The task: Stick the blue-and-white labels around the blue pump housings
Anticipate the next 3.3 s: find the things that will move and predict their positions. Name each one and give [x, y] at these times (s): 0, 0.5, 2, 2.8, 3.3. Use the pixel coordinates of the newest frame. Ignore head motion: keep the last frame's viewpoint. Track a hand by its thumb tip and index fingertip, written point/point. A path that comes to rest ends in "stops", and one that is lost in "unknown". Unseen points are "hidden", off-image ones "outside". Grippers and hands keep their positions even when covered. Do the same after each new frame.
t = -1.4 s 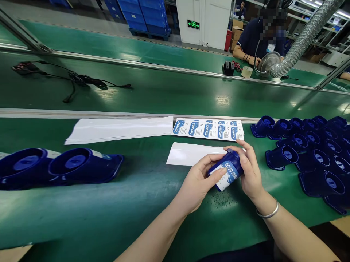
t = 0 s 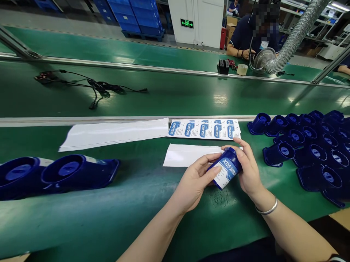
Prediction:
blue pump housing with label: [224, 168] [224, 165] [217, 164] [214, 161] [127, 172]
left hand: [222, 165]/[222, 155] [228, 177]/[222, 154] [225, 171]/[212, 152] [214, 167]/[202, 145] [135, 166]/[109, 159]
right hand: [238, 151]/[234, 141] [237, 147]/[235, 141] [229, 150]/[225, 146] [237, 147]/[226, 144] [232, 150]/[224, 148]

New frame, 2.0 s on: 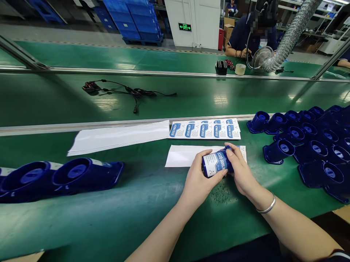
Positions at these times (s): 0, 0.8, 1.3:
blue pump housing with label: [217, 163] [213, 160] [131, 173]
left hand: [225, 170]/[212, 152] [214, 166]/[201, 145] [139, 168]/[114, 161]
right hand: [228, 148]/[225, 145] [236, 145]/[226, 143] [231, 149]/[224, 147]

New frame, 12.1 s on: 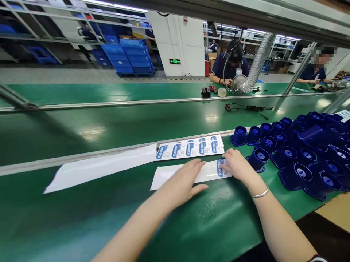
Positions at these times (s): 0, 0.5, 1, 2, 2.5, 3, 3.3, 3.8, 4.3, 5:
blue pump housing: [258, 159] [258, 159] [258, 159] [251, 151] [247, 147] [184, 167] [185, 178] [188, 179] [190, 179] [194, 179]
blue-and-white label: [223, 168] [215, 172] [225, 155] [249, 122] [258, 117] [179, 175] [208, 167] [207, 175] [206, 179] [207, 177]
white label backing strip: [189, 174] [170, 172] [81, 160] [97, 163] [107, 165] stops
left hand: [205, 185]/[205, 164] [203, 178]/[206, 167] [138, 146]/[129, 140] unknown
right hand: [223, 164]/[223, 159] [216, 169]/[223, 167] [232, 149]/[231, 151] [240, 149]/[250, 127] [243, 153]/[258, 123] [180, 191]/[184, 174] [209, 162]/[215, 161] [205, 170]/[212, 170] [198, 180]/[207, 177] [198, 180]/[206, 176]

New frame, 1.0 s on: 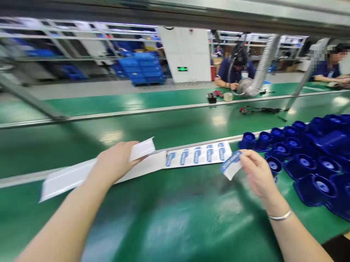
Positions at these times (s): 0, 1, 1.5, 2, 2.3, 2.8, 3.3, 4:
blue pump housing: [274, 167] [262, 159] [256, 155] [190, 177] [191, 188] [194, 189] [196, 189] [200, 188]
blue-and-white label: [232, 165] [255, 128] [265, 123] [186, 188] [214, 178] [214, 186] [212, 191] [213, 188]
white label backing strip: [96, 170] [110, 174] [118, 176] stops
right hand: [238, 158]/[237, 160] [247, 156]/[256, 133] [250, 161]/[266, 131] [186, 206]/[190, 188] [216, 173]/[221, 171] [211, 182]/[218, 180] [205, 192]/[213, 189] [204, 192]/[213, 187]

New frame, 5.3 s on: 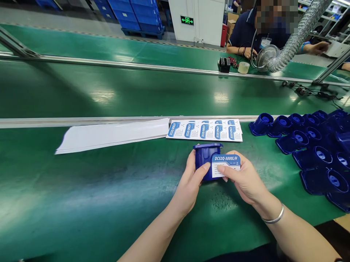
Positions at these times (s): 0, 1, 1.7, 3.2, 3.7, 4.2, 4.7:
blue pump housing: [208, 162] [207, 162] [206, 162] [211, 164] [206, 168] [213, 175] [218, 188]
blue-and-white label: [226, 165] [226, 165] [223, 164] [217, 169] [211, 174] [211, 179] [216, 194]
left hand: [209, 159]/[202, 145] [215, 164]/[201, 144] [214, 164]/[204, 149] [208, 165]/[210, 157] [201, 169]/[206, 156] [204, 157]/[224, 164] [215, 166]/[230, 181]
right hand: [217, 168]/[225, 165] [218, 168]/[223, 163] [219, 162]/[221, 163] [229, 158]/[241, 174] [224, 160]/[230, 170] [237, 153]/[228, 146] [236, 174]/[213, 160]

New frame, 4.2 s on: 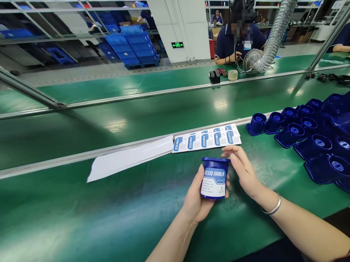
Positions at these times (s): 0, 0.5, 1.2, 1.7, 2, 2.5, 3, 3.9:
blue pump housing: [214, 178] [219, 189] [220, 185] [219, 184] [220, 184] [222, 180] [222, 182] [222, 176]
blue-and-white label: [214, 182] [218, 194] [217, 188] [217, 189] [219, 188] [220, 182] [221, 187] [221, 180]
left hand: [204, 163]/[224, 167] [215, 169]/[232, 181] [230, 186]/[226, 179] [217, 167]/[223, 170] [218, 168]/[225, 171] [231, 183]/[227, 170] [217, 167]/[225, 165] [234, 184]/[225, 162]
right hand: [232, 155]/[225, 150] [230, 173]/[211, 165] [217, 177]/[208, 162] [229, 174]/[215, 162] [229, 171]/[215, 161] [227, 164]/[221, 148] [235, 171]/[225, 150] [231, 161]/[226, 143]

